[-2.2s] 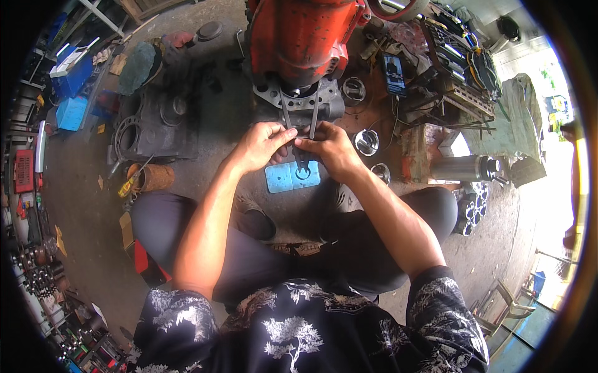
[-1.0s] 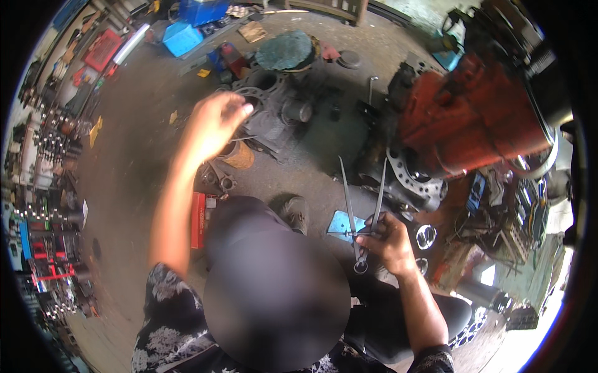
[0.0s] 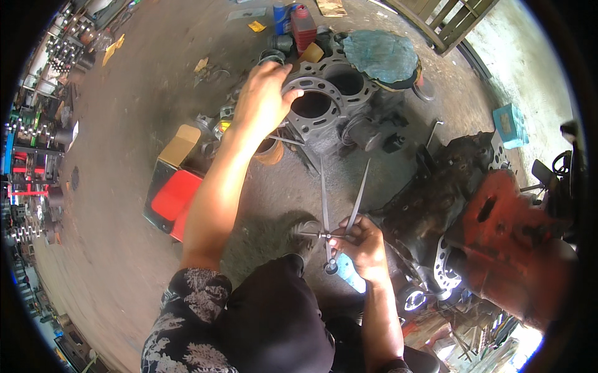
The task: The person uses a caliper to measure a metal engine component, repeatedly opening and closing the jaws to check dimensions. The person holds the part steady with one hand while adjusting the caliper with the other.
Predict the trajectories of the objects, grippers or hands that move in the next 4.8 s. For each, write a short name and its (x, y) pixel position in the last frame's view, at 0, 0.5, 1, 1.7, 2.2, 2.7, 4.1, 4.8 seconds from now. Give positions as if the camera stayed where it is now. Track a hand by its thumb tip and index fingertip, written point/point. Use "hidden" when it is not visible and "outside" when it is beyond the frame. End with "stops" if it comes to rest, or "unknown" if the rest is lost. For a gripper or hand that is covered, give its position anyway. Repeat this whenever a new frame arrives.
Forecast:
metal spring caliper: (336, 222) (327, 192) (325, 181) (324, 177) (322, 179) (323, 180) (328, 190) (325, 179)
left hand: (299, 85)/(290, 66) (319, 211)/(304, 212) (319, 197)/(315, 207) (318, 194)/(311, 205) (318, 194)/(310, 205) (318, 195)/(308, 206) (240, 126)/(250, 128) (318, 198)/(309, 208)
right hand: (332, 240)/(340, 225) (325, 217)/(332, 202) (323, 202)/(329, 188) (322, 199)/(328, 185) (321, 199)/(327, 186) (321, 199)/(327, 186) (325, 211)/(332, 198) (324, 199)/(330, 186)

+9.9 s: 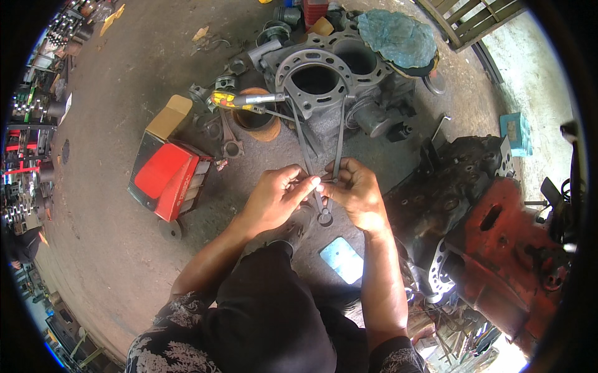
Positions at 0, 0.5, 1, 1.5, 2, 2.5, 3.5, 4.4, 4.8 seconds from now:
metal spring caliper: (322, 163) (323, 163) (322, 164) (321, 163) (322, 163) (325, 164) (390, 328) (409, 288) (411, 286)
left hand: (315, 182)/(306, 190) (315, 183)/(305, 191) (315, 182)/(307, 190) (314, 182)/(306, 189) (314, 183)/(305, 190) (315, 186)/(306, 193) (397, 368)/(406, 356) (411, 289)/(393, 282) (412, 287)/(394, 281)
right hand: (318, 184)/(326, 172) (319, 186)/(327, 172) (318, 185)/(326, 172) (318, 185)/(326, 171) (318, 185)/(326, 173) (321, 188)/(329, 174) (379, 338)/(389, 324) (402, 295)/(406, 285) (404, 294)/(408, 282)

